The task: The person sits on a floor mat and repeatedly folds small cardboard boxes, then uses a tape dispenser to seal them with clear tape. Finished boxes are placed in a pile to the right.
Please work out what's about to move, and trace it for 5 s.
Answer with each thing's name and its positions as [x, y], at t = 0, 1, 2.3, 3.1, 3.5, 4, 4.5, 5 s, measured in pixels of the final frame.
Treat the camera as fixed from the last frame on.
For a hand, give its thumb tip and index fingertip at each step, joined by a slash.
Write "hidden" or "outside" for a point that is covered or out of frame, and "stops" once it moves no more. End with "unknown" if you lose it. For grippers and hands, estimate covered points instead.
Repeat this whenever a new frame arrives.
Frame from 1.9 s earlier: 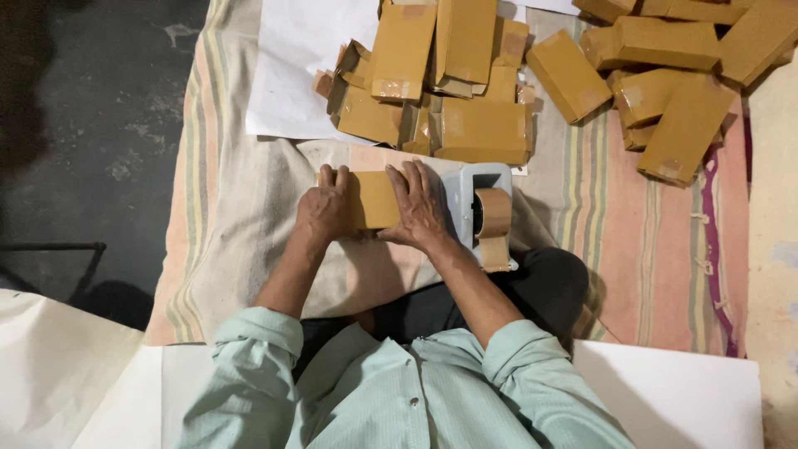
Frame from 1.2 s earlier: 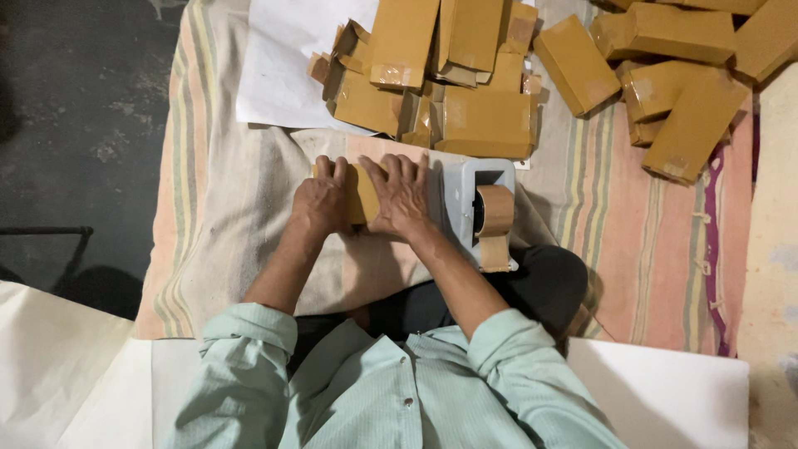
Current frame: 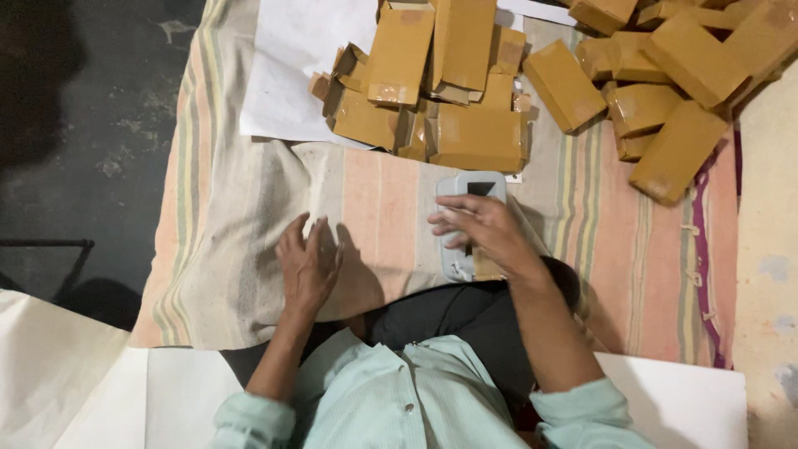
brown cardboard box with end flaps: [463, 45] [454, 37] [369, 113] [338, 278] [331, 286] [330, 292] [334, 291] [339, 293]
left hand: [339, 249]/[322, 218] [348, 213]/[320, 185] [325, 207]/[306, 179] [377, 254]/[324, 217] [405, 292]/[380, 225] [412, 285]/[370, 206] [422, 290]/[378, 231] [411, 288]/[380, 230]
right hand: [453, 212]/[440, 203] [449, 89]/[496, 69] [444, 128]/[438, 122] [421, 236]/[418, 218] [412, 234]/[406, 224] [428, 267]/[417, 238] [426, 261]/[409, 229] [406, 251]/[399, 225]

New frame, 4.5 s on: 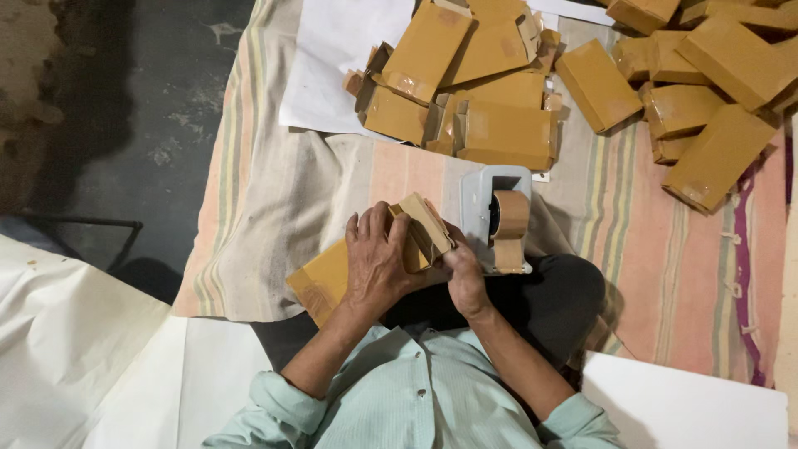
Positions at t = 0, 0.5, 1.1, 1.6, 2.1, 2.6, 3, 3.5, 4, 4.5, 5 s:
brown cardboard box with end flaps: [359, 262] [360, 267] [363, 267] [357, 265] [379, 232] [389, 216] [370, 232] [380, 236] [378, 279] [386, 291] [387, 301]
left hand: [444, 280]/[405, 220] [434, 279]/[408, 221] [436, 280]/[411, 221] [428, 272]/[405, 196] [348, 263]/[340, 275] [349, 255]/[355, 253] [327, 226]/[325, 214] [326, 216]/[335, 206] [339, 213]/[344, 207] [348, 228]/[337, 221] [352, 233]/[356, 239]
right hand: [450, 253]/[435, 222] [431, 243]/[426, 218] [431, 245]/[430, 221] [415, 254]/[414, 224] [446, 222]/[449, 205] [459, 211]/[461, 192] [413, 256]/[435, 223] [360, 273]/[352, 205] [368, 239]/[388, 206] [383, 240]/[388, 242] [387, 240]/[394, 227]

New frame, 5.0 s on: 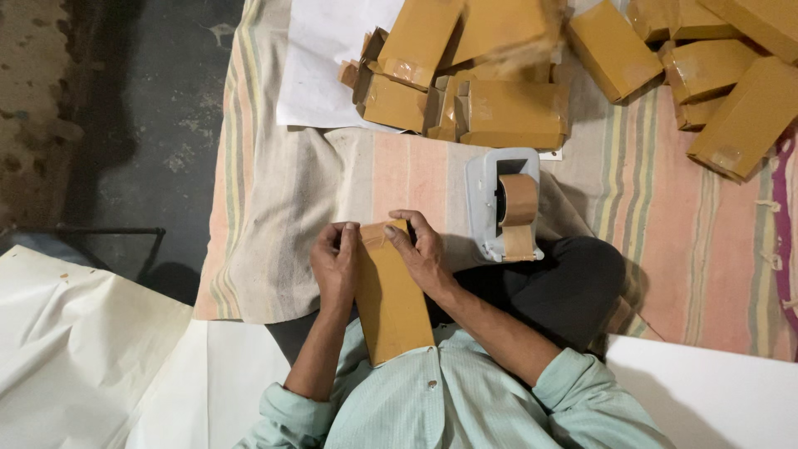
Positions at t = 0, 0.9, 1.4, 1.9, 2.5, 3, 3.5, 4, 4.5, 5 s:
brown cardboard box with end flaps: [391, 292] [392, 280] [387, 250] [401, 262] [409, 281] [390, 279] [388, 285] stops
left hand: [350, 225]/[356, 231] [371, 226]/[345, 221] [397, 222]/[386, 208] [401, 228]/[392, 217] [459, 275]/[465, 257] [454, 265]/[487, 242] [451, 267]/[489, 241] stops
right hand: [387, 230]/[394, 215] [389, 249]/[395, 241] [369, 273]/[392, 232] [444, 282]/[438, 269] [516, 224]/[513, 236] [516, 238]/[514, 244] [528, 273]/[523, 283] [526, 275]/[520, 284] [519, 273]/[515, 287] [516, 277]/[512, 290]

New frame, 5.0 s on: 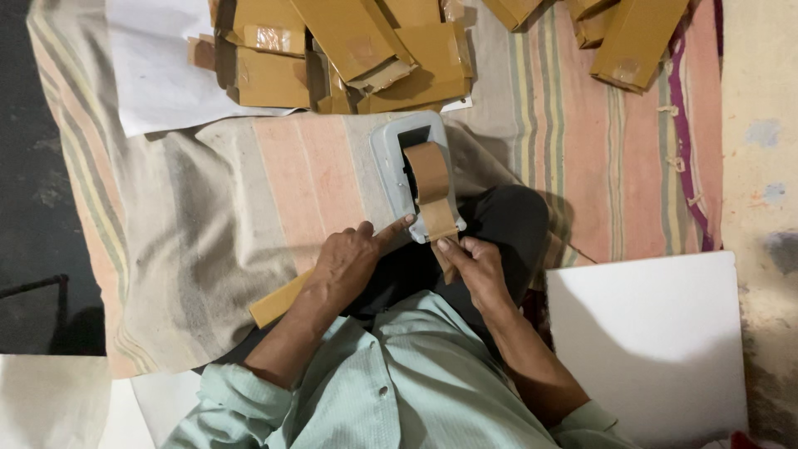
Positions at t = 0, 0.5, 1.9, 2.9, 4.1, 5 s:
brown cardboard box with end flaps: [304, 291] [310, 294] [294, 298] [292, 289] [260, 292] [262, 287]
left hand: [367, 249]/[406, 211] [386, 260]/[405, 212] [322, 294]/[286, 272] [306, 320]/[302, 274] [290, 326]/[256, 262] [251, 290]/[228, 261]
right hand: [443, 243]/[443, 256] [443, 243]/[442, 252] [336, 271]/[353, 285] [315, 301]/[318, 296] [293, 284]/[291, 264] [268, 255]/[260, 220]

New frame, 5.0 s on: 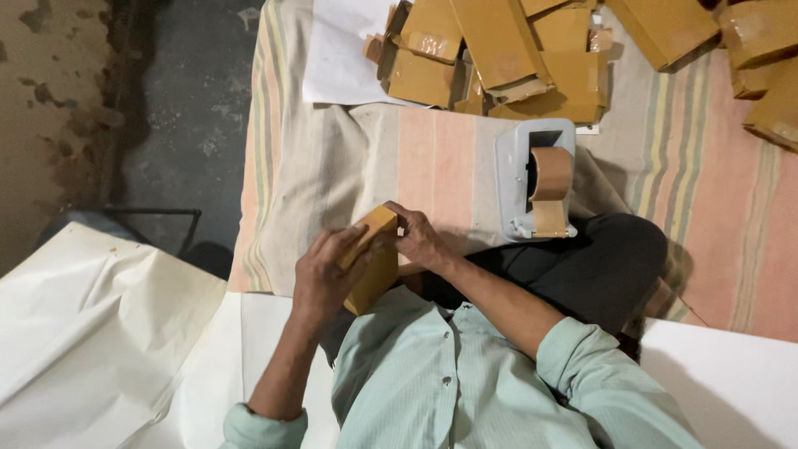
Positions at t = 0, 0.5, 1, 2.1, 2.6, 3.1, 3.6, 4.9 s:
brown cardboard box with end flaps: [370, 258] [361, 253] [361, 254] [397, 177] [403, 185] [395, 187] [396, 185] [417, 182]
left hand: [368, 253]/[359, 223] [351, 247]/[339, 215] [359, 232]/[335, 209] [411, 231]/[361, 175] [394, 232]/[367, 166] [400, 227]/[361, 182] [394, 223]/[367, 181] [412, 180]/[368, 146]
right hand: [376, 236]/[377, 205] [366, 237]/[361, 225] [369, 247]/[366, 228] [433, 168]/[450, 138] [414, 232]/[437, 174] [395, 225]/[411, 151] [398, 223]/[413, 152] [450, 172]/[459, 135]

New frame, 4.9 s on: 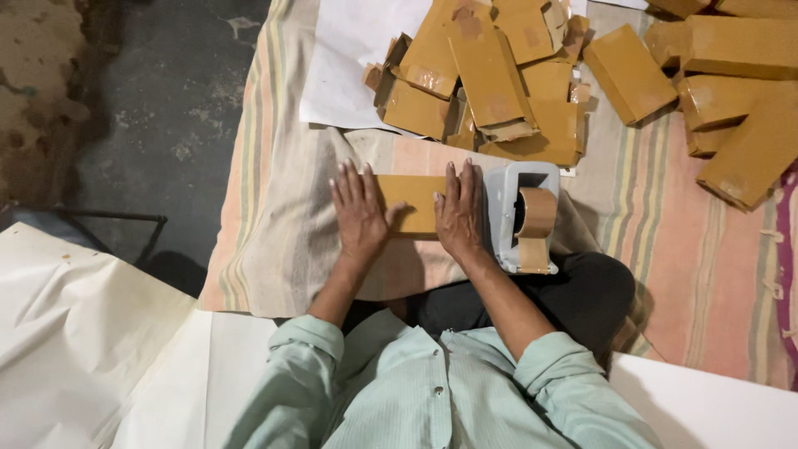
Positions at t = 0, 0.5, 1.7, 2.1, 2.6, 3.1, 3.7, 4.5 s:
left hand: [404, 201]/[364, 165] [394, 249]/[379, 171] [393, 229]/[395, 162] [381, 230]/[389, 164] [388, 235]/[385, 164] [368, 187]/[341, 167] [400, 242]/[367, 170] [387, 230]/[386, 173]
right hand: [440, 197]/[453, 164] [423, 219]/[452, 174] [411, 223]/[406, 166] [412, 222]/[417, 162] [431, 186]/[462, 153] [442, 195]/[467, 171] [397, 242]/[433, 177] [383, 243]/[390, 171]

